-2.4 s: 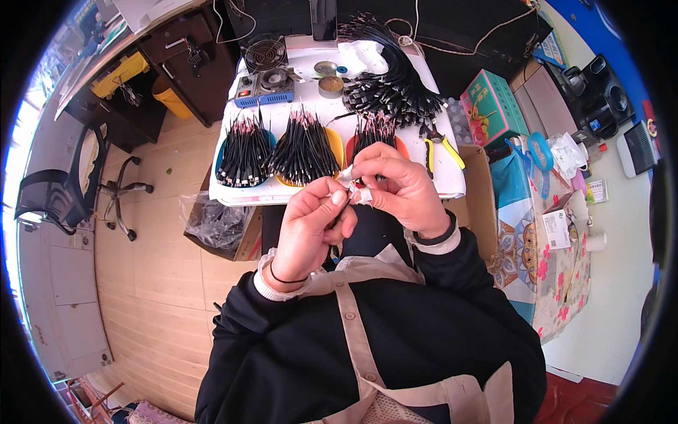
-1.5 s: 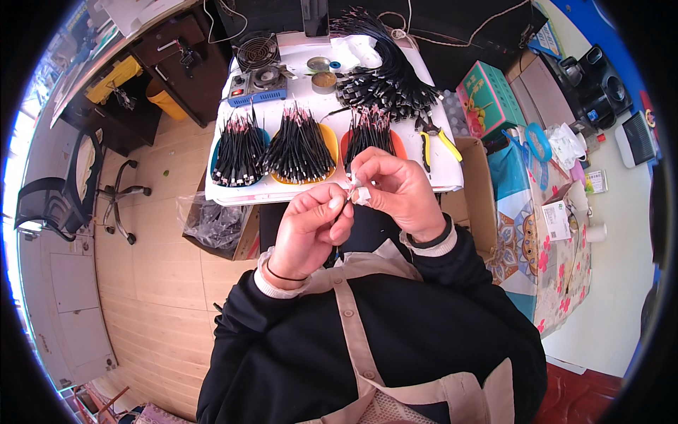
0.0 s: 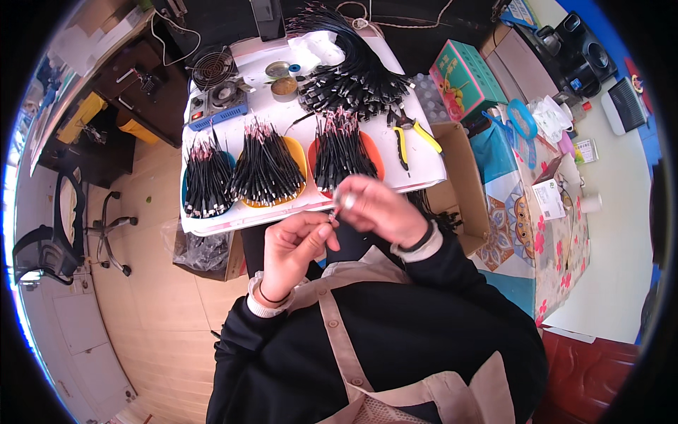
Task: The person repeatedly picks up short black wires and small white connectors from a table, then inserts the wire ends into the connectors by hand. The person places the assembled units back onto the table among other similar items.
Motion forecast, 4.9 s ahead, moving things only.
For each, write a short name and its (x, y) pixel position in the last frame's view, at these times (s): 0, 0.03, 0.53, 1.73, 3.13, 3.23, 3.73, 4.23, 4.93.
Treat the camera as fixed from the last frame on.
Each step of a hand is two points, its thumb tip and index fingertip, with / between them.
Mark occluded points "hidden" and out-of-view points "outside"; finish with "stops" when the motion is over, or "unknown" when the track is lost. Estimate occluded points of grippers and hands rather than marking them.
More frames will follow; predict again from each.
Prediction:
bunch of short black cables: (328, 223) (325, 218) (287, 197) (309, 222) (313, 198) (308, 195) (298, 191) (281, 201) (274, 207)
left hand: (325, 228)/(333, 223) (322, 223)/(330, 218) (286, 195)/(294, 192) (306, 196)/(313, 186) (314, 197)/(323, 201) (307, 194)/(315, 198) (298, 189)/(307, 191) (281, 192)/(293, 193) (267, 192)/(282, 195)
right hand: (348, 197)/(343, 197) (356, 183)/(351, 182) (335, 144)/(339, 142) (319, 202)/(318, 195) (374, 64)/(376, 64) (383, 56)/(392, 58) (368, 52)/(376, 52) (366, 44)/(371, 44) (355, 3)/(356, 6)

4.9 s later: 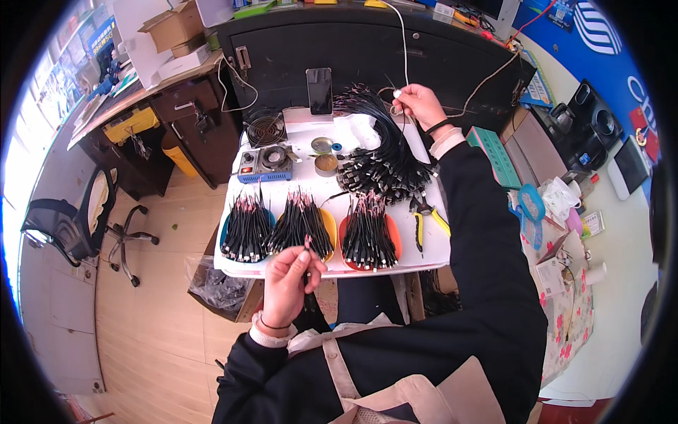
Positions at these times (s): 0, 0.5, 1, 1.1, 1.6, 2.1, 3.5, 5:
bunch of short black cables: (307, 265) (225, 235) (293, 302) (301, 302) (320, 304) (334, 309) (341, 318) (336, 321)
long black cable: (404, 114) (264, 282) (301, 309) (306, 307) (315, 326) (324, 322) (330, 339) (323, 340)
left hand: (304, 252)/(316, 257) (218, 222)/(231, 219) (290, 293)/(299, 284) (300, 294)/(308, 285) (323, 297)/(332, 291) (336, 308)/(343, 304) (343, 314)/(354, 315) (335, 318)/(343, 325)
right hand: (395, 95)/(396, 97) (306, 316)/(312, 310) (323, 288)/(319, 277) (324, 286)/(322, 278) (349, 294)/(342, 286) (352, 304)/(356, 303) (358, 302)/(348, 298) (361, 316)/(360, 300)

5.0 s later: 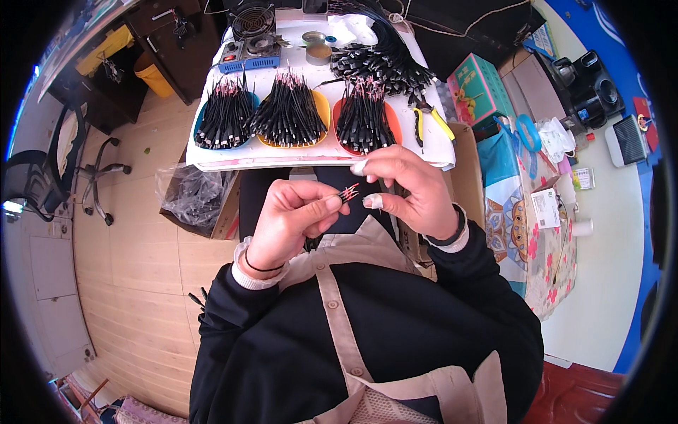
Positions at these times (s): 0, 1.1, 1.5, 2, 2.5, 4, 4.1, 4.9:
bunch of short black cables: (337, 201) (348, 212) (353, 201) (351, 205) (349, 213) (338, 223) (339, 217) (338, 214)
long black cable: (320, 228) (321, 246) (351, 203) (349, 207) (345, 215) (332, 228) stops
left hand: (335, 197)/(345, 208) (345, 210)/(354, 220) (342, 214)/(353, 202) (343, 211)/(347, 201) (347, 218)/(350, 216) (335, 220)/(342, 216) (335, 216)/(340, 213) (335, 212)/(341, 210)
right hand: (370, 193)/(367, 173) (381, 207)/(374, 190) (376, 201)/(375, 195) (373, 206)/(374, 189) (373, 216)/(373, 201) (353, 219)/(351, 212) (354, 211)/(347, 213) (362, 216)/(352, 210)

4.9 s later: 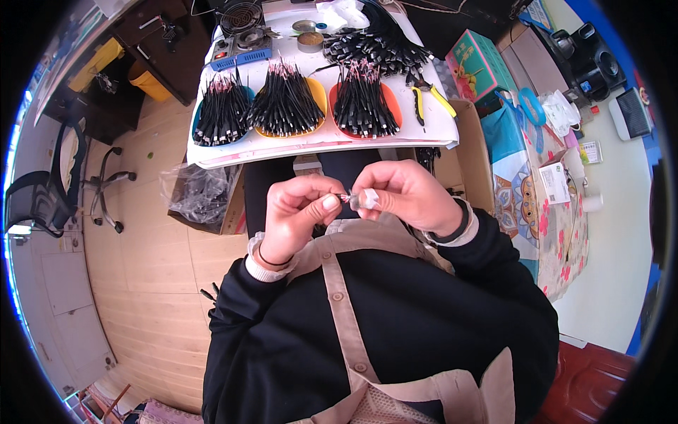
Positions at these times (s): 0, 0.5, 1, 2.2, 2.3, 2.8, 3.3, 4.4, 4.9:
bunch of short black cables: (339, 199) (357, 183) (351, 155) (308, 47) (308, 48) (276, 35) (237, 48) (356, 77) (507, 121)
long black cable: (331, 210) (348, 206) (340, 170) (265, 176) (265, 176) (271, 150) (264, 166) (351, 110) (484, 162)
left hand: (335, 197)/(342, 194) (352, 178)/(364, 176) (347, 159)/(356, 152) (304, 48)/(302, 48) (305, 48)/(302, 48) (280, 37)/(274, 36) (237, 47)/(235, 46) (358, 61)/(365, 52) (255, 114)/(258, 105)
right hand: (364, 200)/(353, 193) (375, 183)/(377, 173) (366, 153)/(371, 144) (377, 143)/(368, 134) (375, 144)/(368, 136) (370, 150)/(361, 143) (357, 157)/(350, 152) (338, 147)/(334, 131) (494, 136)/(485, 142)

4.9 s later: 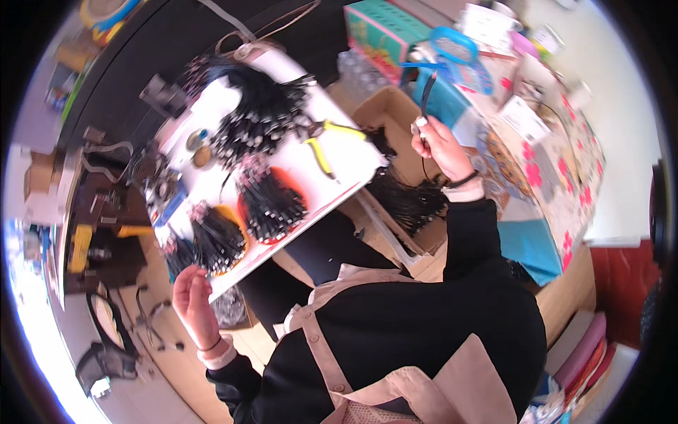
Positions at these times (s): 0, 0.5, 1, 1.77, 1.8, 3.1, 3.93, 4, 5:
short black cable: hidden hidden hidden hidden hidden (190, 286) (223, 288) (223, 288) (219, 295)
short black cable: hidden hidden hidden hidden hidden (208, 266) (228, 292) (227, 292) (222, 296)
left hand: (195, 276)/(194, 265) (182, 272)/(182, 275) (185, 256)/(183, 261) (185, 226)/(181, 231) (187, 225)/(184, 229) (179, 274)/(184, 266) (208, 277)/(207, 269) (207, 277)/(207, 268) (213, 290)/(218, 282)
right hand: (421, 124)/(416, 135) (394, 143)/(392, 147) (397, 131)/(391, 129) (218, 237)/(223, 236) (219, 237)/(224, 237) (196, 251)/(195, 244) (225, 278)/(224, 271) (225, 278)/(222, 272) (214, 278)/(211, 270)

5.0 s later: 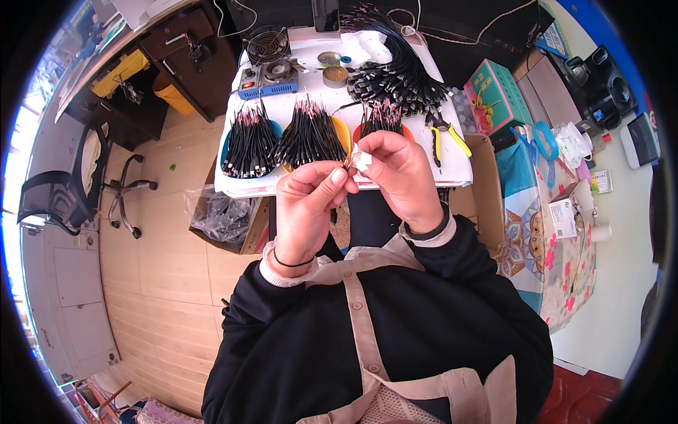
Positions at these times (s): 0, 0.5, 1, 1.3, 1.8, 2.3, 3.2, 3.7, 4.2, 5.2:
short black cable: (341, 180) (345, 193) (345, 203) (348, 202) (369, 193) (356, 169) (364, 185) (367, 178) (375, 177) (361, 156)
short black cable: (343, 182) (347, 196) (347, 206) (349, 205) (370, 194) (356, 170) (365, 188) (368, 179) (376, 178) (362, 157)
short black cable: hidden hidden hidden hidden hidden (391, 145) (371, 189) (373, 179) (381, 177) (364, 156)
left hand: (338, 172)/(348, 168) (334, 179)/(345, 181) (339, 186)/(351, 195) (342, 187)/(353, 188) (368, 196)/(372, 192) (357, 168)/(363, 167) (361, 161)/(369, 150) (368, 172)/(374, 162) (373, 175)/(382, 172) (361, 156)/(366, 155)
right hand: (361, 159)/(355, 152) (362, 168)/(355, 158) (357, 174)/(352, 167) (359, 172)/(353, 169) (377, 179)/(367, 176) (397, 135)/(401, 139) (378, 168)/(371, 164) (381, 170)/(380, 163) (393, 167)/(389, 162) (605, 255)/(604, 270)

